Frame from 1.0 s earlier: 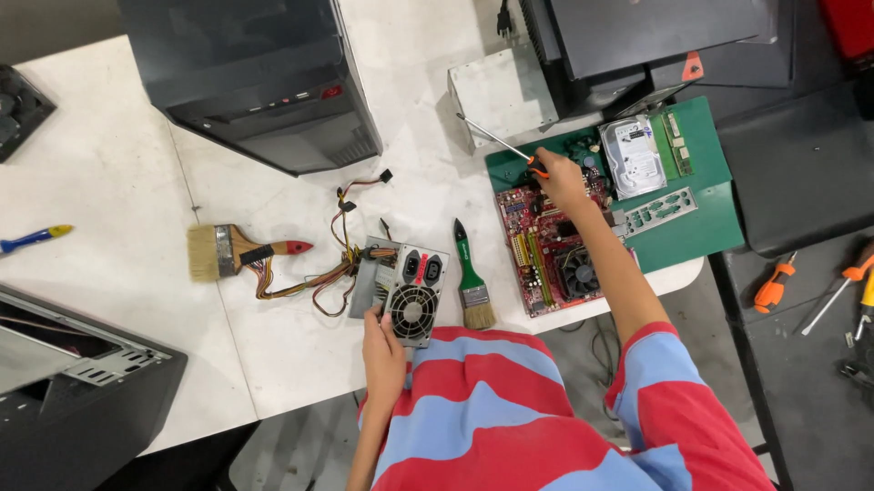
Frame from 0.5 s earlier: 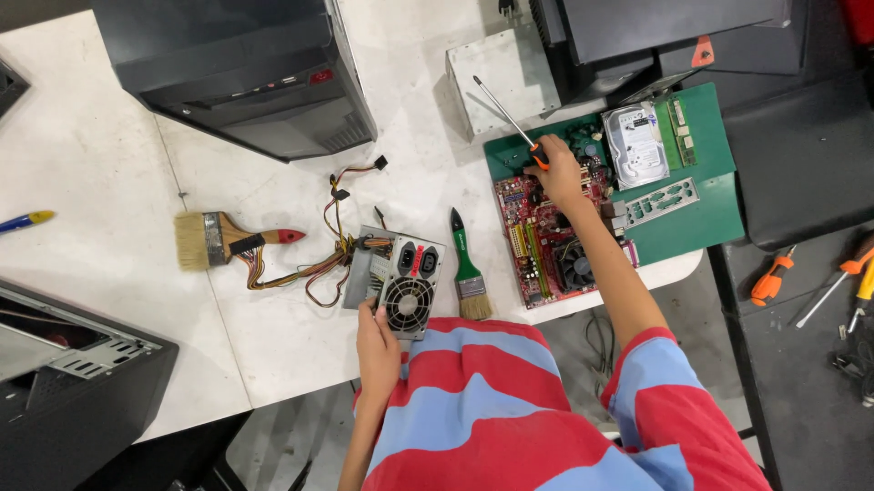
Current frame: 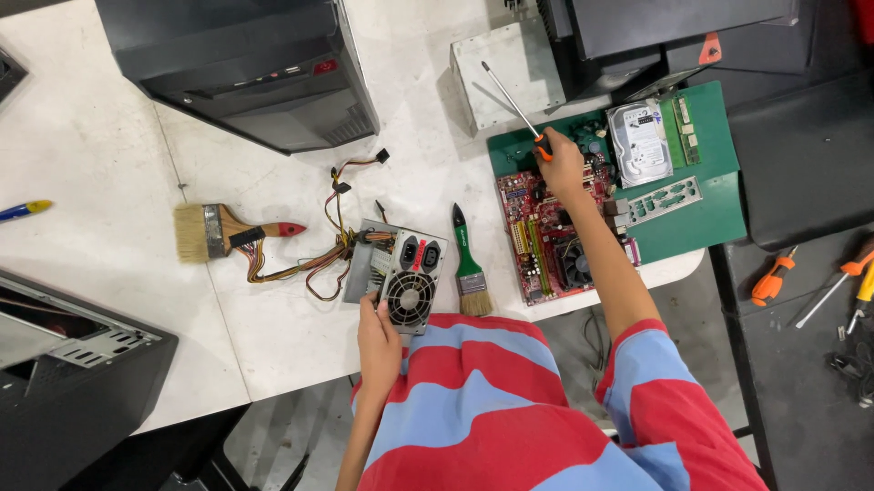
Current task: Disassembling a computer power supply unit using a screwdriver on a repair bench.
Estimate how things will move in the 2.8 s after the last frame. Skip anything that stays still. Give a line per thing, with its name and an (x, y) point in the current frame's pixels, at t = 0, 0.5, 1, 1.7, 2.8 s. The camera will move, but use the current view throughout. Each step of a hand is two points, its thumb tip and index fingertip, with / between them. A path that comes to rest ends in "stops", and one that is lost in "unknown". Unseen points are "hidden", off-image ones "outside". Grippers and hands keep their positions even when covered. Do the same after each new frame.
orange and black long screwdriver: (520, 115) (505, 117) (493, 128) (514, 128) (497, 368)
left hand: (380, 305)/(383, 298) (381, 305)/(385, 298) (383, 305)/(385, 298) (383, 307)/(384, 298) (381, 307)/(386, 316)
right hand: (537, 157)/(542, 143) (524, 153)/(530, 138) (518, 161)/(527, 144) (544, 155)/(546, 140) (521, 400)/(515, 367)

